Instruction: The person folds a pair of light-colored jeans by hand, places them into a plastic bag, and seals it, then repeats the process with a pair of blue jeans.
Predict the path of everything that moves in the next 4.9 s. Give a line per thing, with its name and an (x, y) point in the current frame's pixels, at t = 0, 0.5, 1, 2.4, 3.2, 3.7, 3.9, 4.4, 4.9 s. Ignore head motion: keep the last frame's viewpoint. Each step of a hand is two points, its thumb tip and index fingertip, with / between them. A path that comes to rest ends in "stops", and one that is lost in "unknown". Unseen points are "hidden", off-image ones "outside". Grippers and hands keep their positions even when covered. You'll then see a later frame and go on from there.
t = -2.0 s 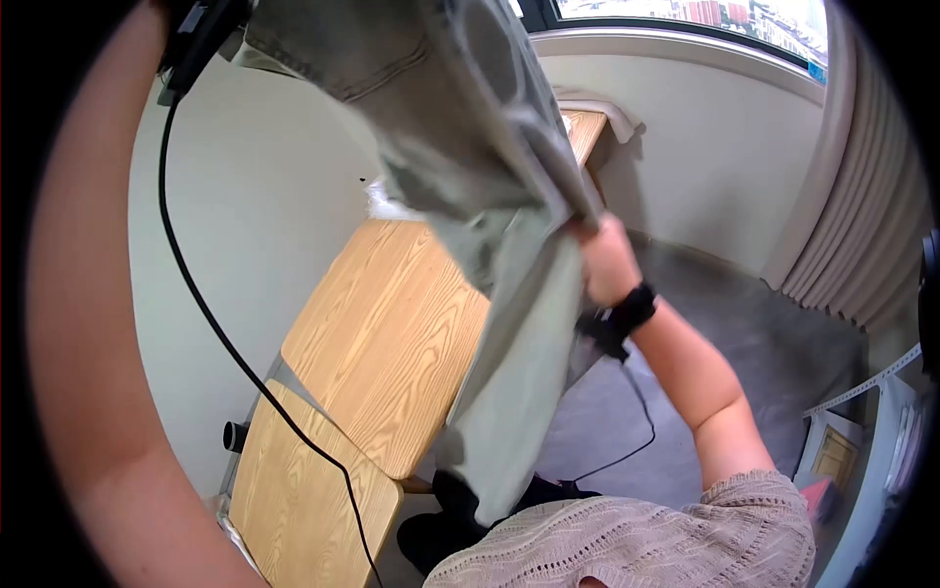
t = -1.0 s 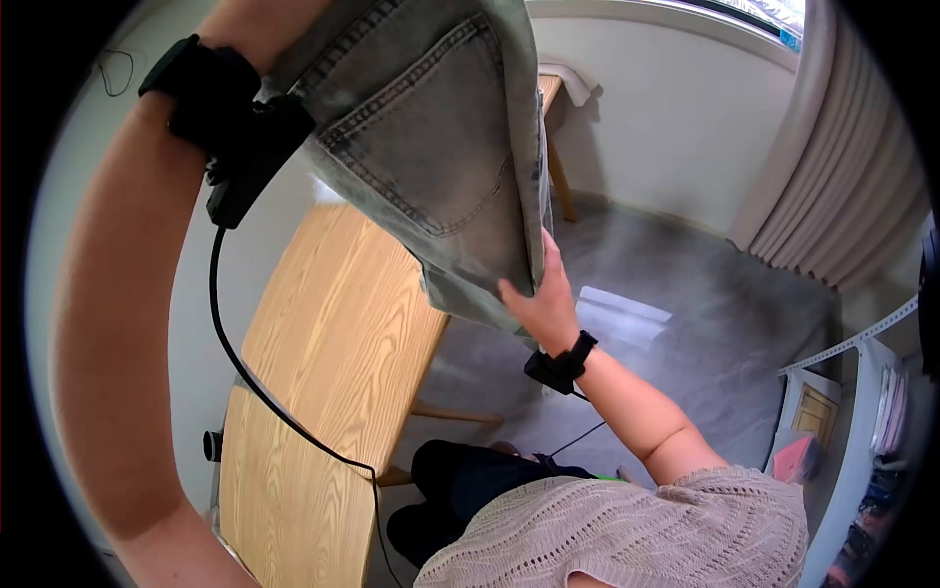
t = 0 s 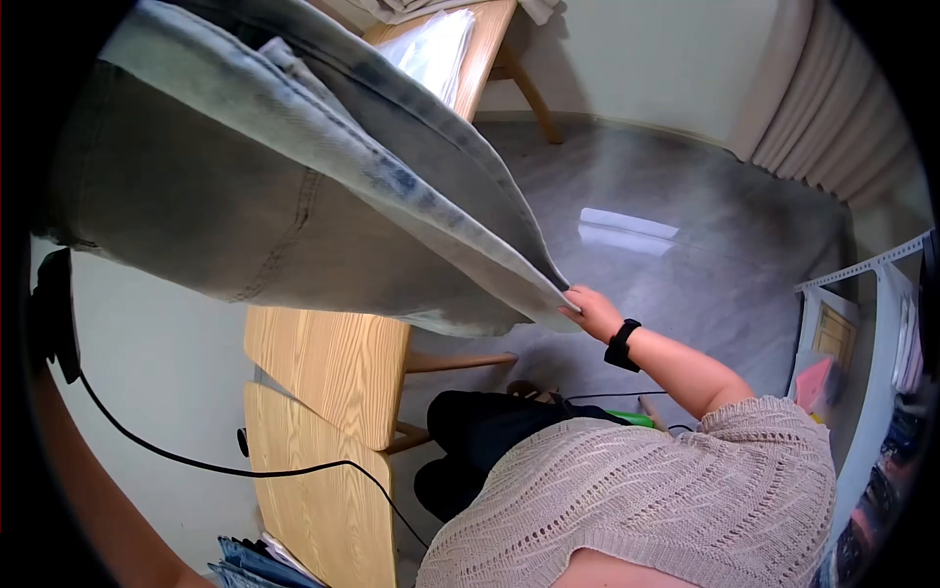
light-wash jeans: (316, 198) (285, 227) hidden (377, 433) (381, 425) (371, 464) (372, 474) stops
right hand: (559, 312)/(562, 304) (545, 297)/(544, 277) unknown

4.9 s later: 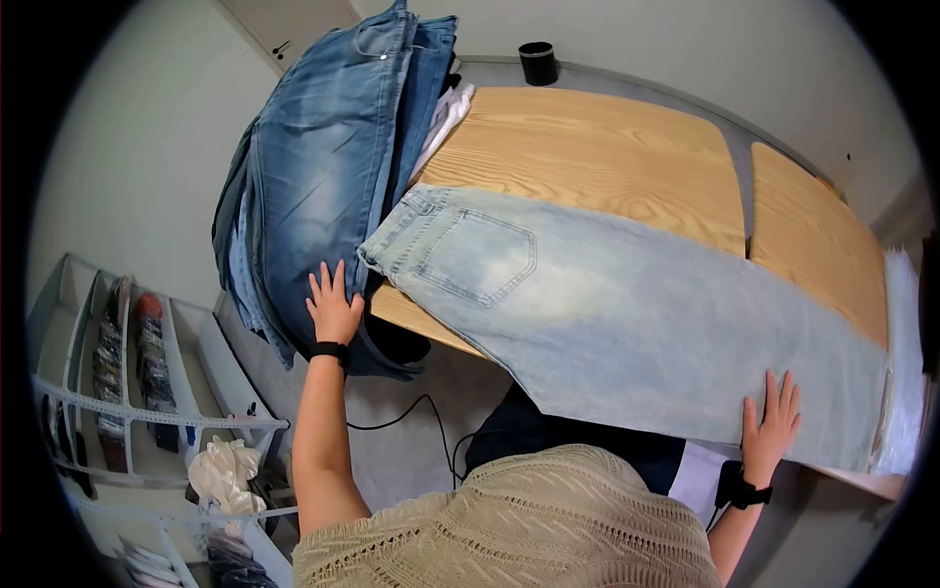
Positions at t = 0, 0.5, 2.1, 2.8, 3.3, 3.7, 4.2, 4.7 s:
light-wash jeans: (624, 316) (624, 316) (637, 328) (629, 336) (659, 327) (710, 345) (718, 335) (675, 331)
left hand: (354, 299)/(341, 260) (432, 337)/(460, 296) (519, 381)/(547, 357) (457, 262)/(455, 214) (520, 265)/(534, 223) (509, 257)/(524, 208) (505, 253)/(517, 206) (520, 279)/(551, 233)
right hand: (752, 401)/(773, 371) (750, 404)/(771, 378) (559, 370)/(543, 351) (688, 410)/(689, 394) (731, 387)/(752, 359) (829, 408)/(849, 394) (866, 429)/(878, 429) (779, 423)/(793, 400)

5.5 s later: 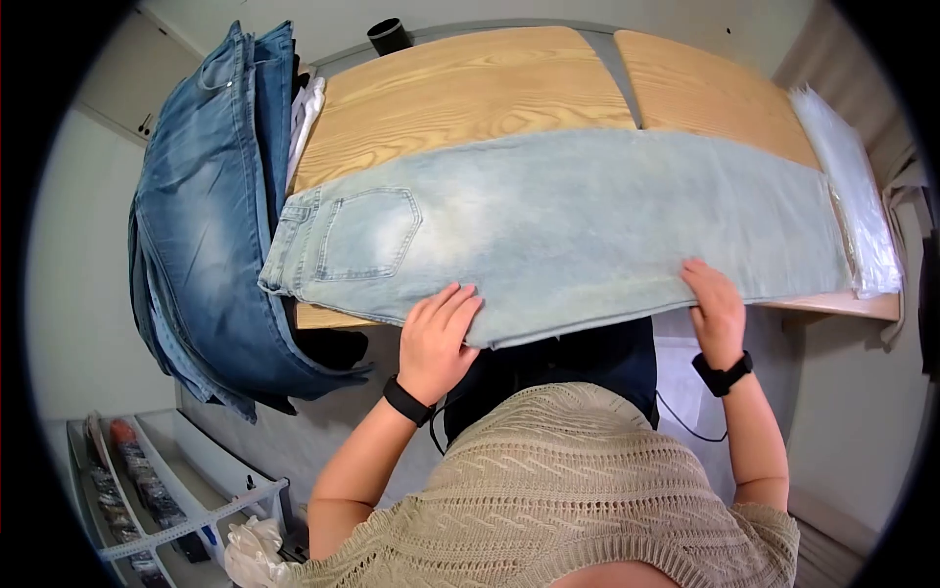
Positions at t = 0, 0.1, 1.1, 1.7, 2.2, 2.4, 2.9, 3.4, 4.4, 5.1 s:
light-wash jeans: (558, 228) (554, 232) (661, 219) (656, 220) (594, 216) (594, 224) (587, 223) (580, 233) (615, 241) (628, 237)
left hand: (462, 331)/(477, 296) (460, 330)/(473, 295) (422, 304)/(430, 284) (424, 244)/(408, 257) (408, 269)/(399, 280) (415, 258)/(399, 276) (336, 319)/(338, 284) (328, 290)/(334, 283) (500, 291)/(497, 244) (498, 290)/(493, 242)
right hand: (700, 301)/(686, 270) (713, 299)/(698, 269) (843, 285)/(844, 265) (838, 247)/(844, 245) (844, 241)/(846, 236) (840, 253)/(843, 250) (840, 253)/(844, 256) (841, 254)/(844, 260) (845, 251)/(853, 248) (840, 256)/(853, 265)

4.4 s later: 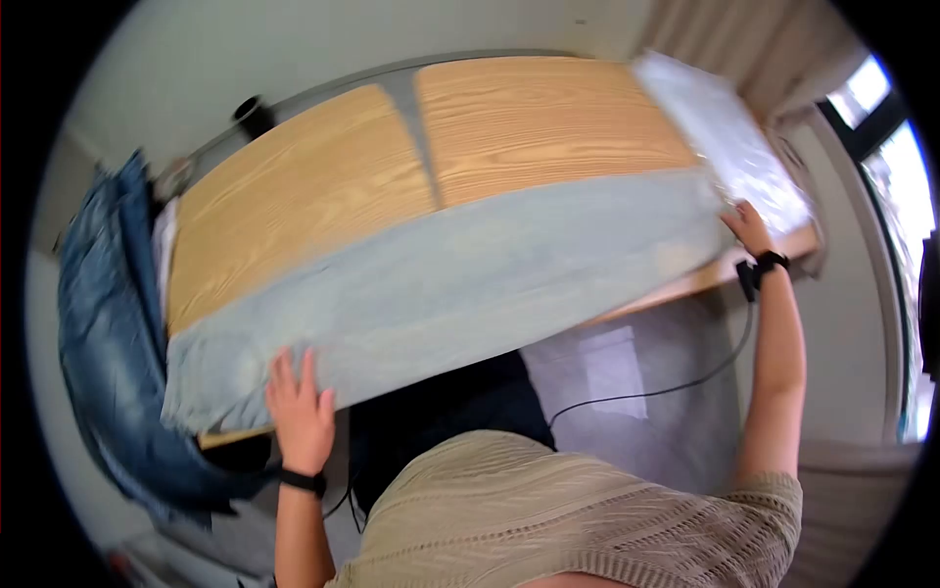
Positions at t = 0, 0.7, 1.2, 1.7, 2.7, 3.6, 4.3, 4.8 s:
light-wash jeans: (463, 287) (467, 283) (459, 274) (364, 306) stops
left hand: (324, 391)/(306, 351) (322, 390)/(303, 351) (334, 378)/(312, 340) (344, 365)/(318, 331) (343, 366)/(317, 331) (340, 365)/(355, 329) (345, 365)/(365, 321) (282, 383)/(266, 347)
right hand: (723, 211)/(733, 203) (717, 220)/(738, 221) (744, 187)/(761, 189) (484, 196)/(474, 153) (361, 350)/(335, 316) (596, 290)/(553, 248) (599, 298)/(563, 254) (366, 375)/(341, 331)

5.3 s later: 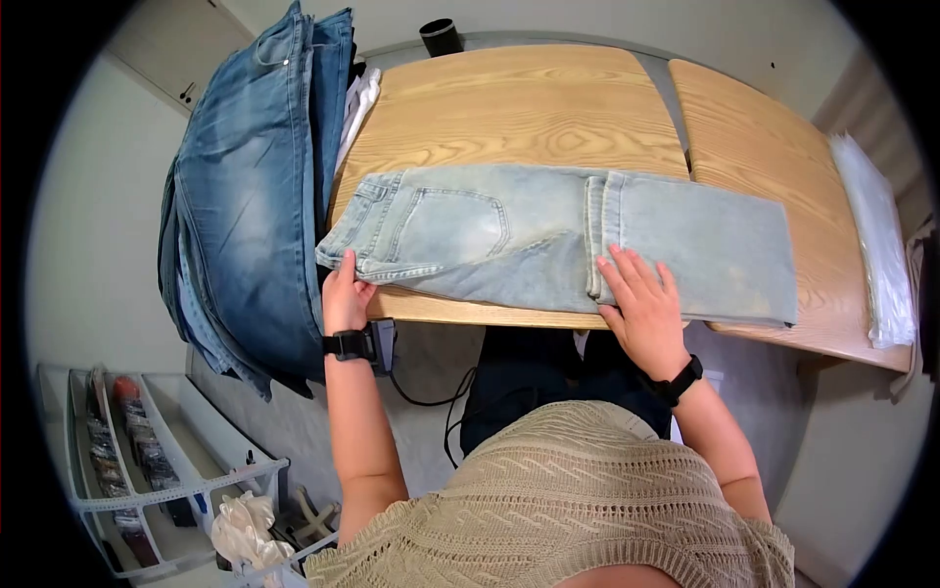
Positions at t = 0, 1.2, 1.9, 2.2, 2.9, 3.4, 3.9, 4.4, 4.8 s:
light-wash jeans: (558, 243) (686, 239) (675, 239) (699, 228) (685, 242) (681, 239) (692, 238) stops
left hand: (344, 246)/(359, 248) (648, 300)/(661, 247) (626, 296)/(654, 252) (626, 297)/(656, 252) (752, 321)/(768, 269) (749, 278)/(747, 275) (691, 297)/(716, 251) (625, 320)/(673, 263) (620, 311)/(668, 262)
right hand: (608, 304)/(605, 256) (641, 334)/(645, 316) (779, 242)/(780, 246) (831, 249)/(819, 233) (812, 275)/(805, 257) (799, 283)/(820, 246) (795, 283)/(788, 255) (769, 329)/(779, 270) (766, 330)/(779, 272)

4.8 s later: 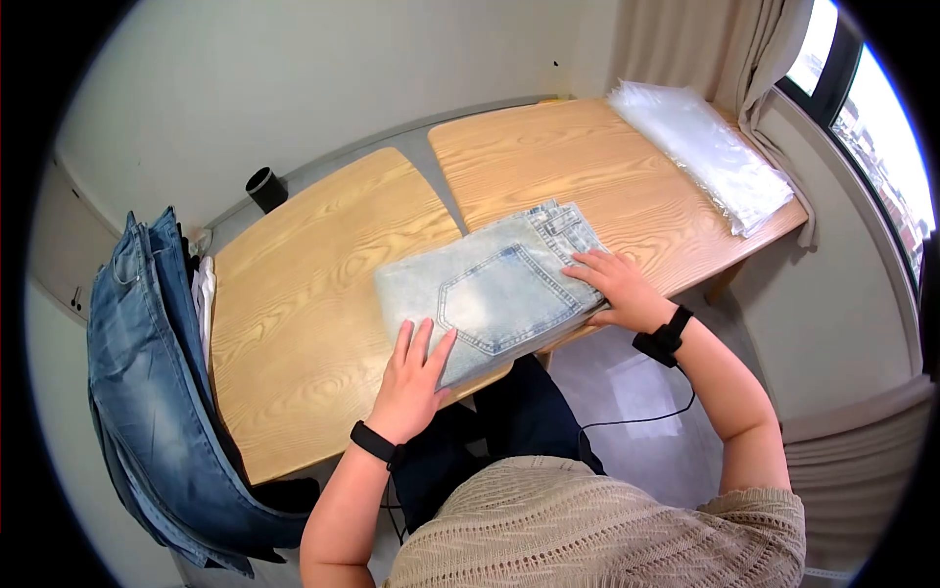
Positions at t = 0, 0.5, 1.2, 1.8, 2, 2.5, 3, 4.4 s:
light-wash jeans: (492, 291) (492, 291) (492, 291) (492, 291) (492, 291) (492, 291) (492, 291) (475, 280)
clear plastic bag: hidden hidden (692, 131) (695, 133) (699, 133) (626, 106) (468, 177) (472, 169)
left hand: (441, 388)/(450, 330) (437, 383)/(450, 320) (425, 377)/(445, 314) (425, 373)/(444, 312) (428, 371)/(446, 309) (428, 374)/(450, 309) (424, 370)/(443, 309) (377, 332)/(365, 310)
right hand: (594, 319)/(568, 268) (592, 305)/(570, 255) (704, 175)/(708, 168) (689, 153)/(701, 159) (688, 148)/(701, 160) (626, 142)/(618, 120) (531, 215)/(497, 214) (591, 259)/(585, 234)

